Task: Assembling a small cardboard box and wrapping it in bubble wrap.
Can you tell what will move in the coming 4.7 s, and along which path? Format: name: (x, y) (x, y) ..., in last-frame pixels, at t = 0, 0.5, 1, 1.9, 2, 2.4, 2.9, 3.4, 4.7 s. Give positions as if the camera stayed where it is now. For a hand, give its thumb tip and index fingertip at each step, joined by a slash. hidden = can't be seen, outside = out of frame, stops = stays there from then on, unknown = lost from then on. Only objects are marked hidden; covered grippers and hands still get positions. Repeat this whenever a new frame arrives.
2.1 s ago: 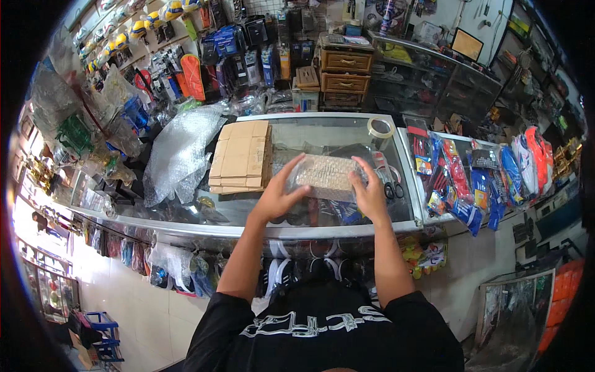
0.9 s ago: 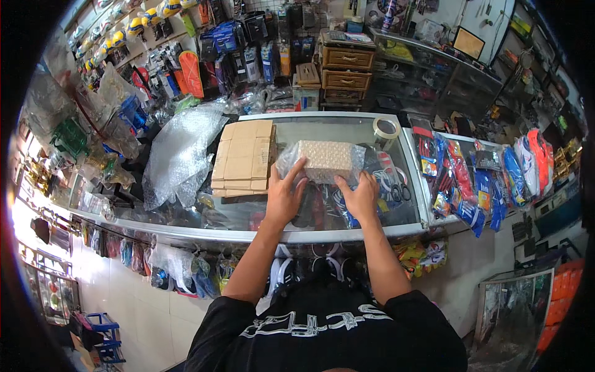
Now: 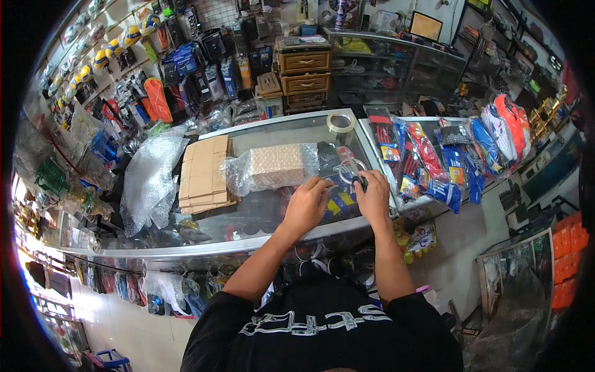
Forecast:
black-handled scissors: (354, 176) (353, 171) (356, 181) (358, 163) (358, 164) (356, 153) (367, 199) (372, 209) (376, 197)
left hand: (325, 194)/(329, 185) (343, 190)/(339, 186) (338, 188)/(334, 184) (339, 197)/(339, 190) (340, 197)/(339, 190) (342, 196)/(341, 187) (342, 198)/(344, 185) stops
right hand: (355, 183)/(361, 173) (358, 183)/(363, 170) (356, 189)/(359, 174) (359, 176)/(355, 162) (359, 176)/(355, 162) (360, 167)/(359, 155) (365, 207)/(366, 205) (370, 214)/(373, 224) (376, 214)/(379, 210)

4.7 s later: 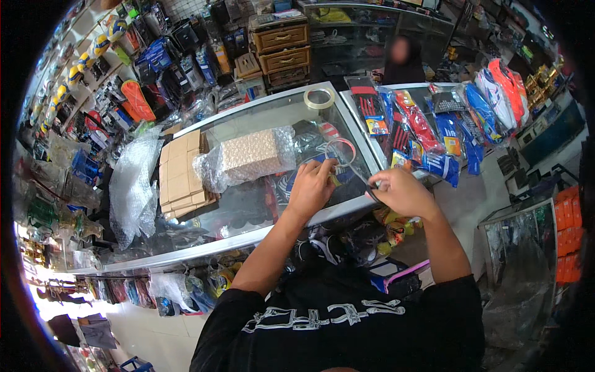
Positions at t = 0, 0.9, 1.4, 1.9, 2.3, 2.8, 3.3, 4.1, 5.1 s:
bubble-wrapped cardboard box: (249, 155) (249, 155) (249, 155) (249, 155) (254, 154) (259, 170) (260, 165) (256, 161) (256, 159)
black-handled scissors: (363, 180) (327, 154) stops
left hand: (330, 181)/(335, 163) (319, 176)/(311, 157) (278, 189)/(265, 172) (246, 180)/(233, 165) (260, 180)/(244, 157) (263, 195)/(256, 167) (262, 190)/(253, 164) (256, 181)/(262, 163) (265, 184)/(267, 170)
right hand: (367, 197)/(371, 191) (330, 163)/(324, 156) (283, 182)/(283, 181) (270, 165)/(285, 137) (267, 172)/(283, 138) (285, 149)/(296, 145) (284, 152)/(294, 140) (267, 184)/(276, 174) (273, 174)/(277, 169)

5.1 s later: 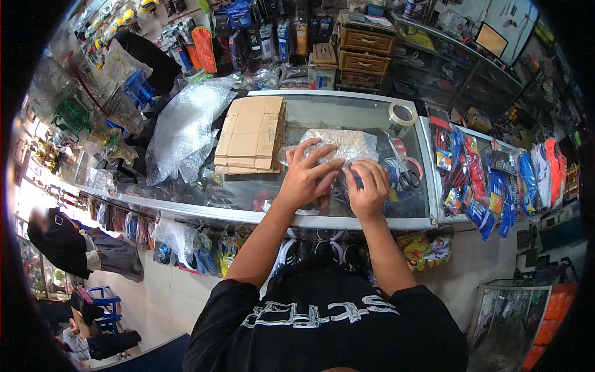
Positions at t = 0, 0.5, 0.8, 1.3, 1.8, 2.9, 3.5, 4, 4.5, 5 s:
bubble-wrapped cardboard box: (337, 149) (338, 148) (338, 148) (337, 147) (336, 148) (338, 148) (341, 154) (365, 192) (415, 289) (416, 367)
left hand: (333, 175)/(342, 163) (329, 172)/(340, 160) (328, 172)/(341, 159) (329, 171)/(340, 158) (331, 169)/(339, 157) (330, 167)/(323, 144) (323, 169)/(312, 141) (340, 199)/(344, 169) (393, 289)/(411, 261) (406, 360)/(427, 347)
right hand: (346, 169)/(354, 166) (345, 172)/(349, 163) (346, 172)/(347, 162) (344, 174)/(347, 162) (344, 169)/(352, 164) (367, 158)/(387, 141) (366, 169)/(372, 155) (380, 223)/(396, 208) (410, 311)/(426, 305) outside

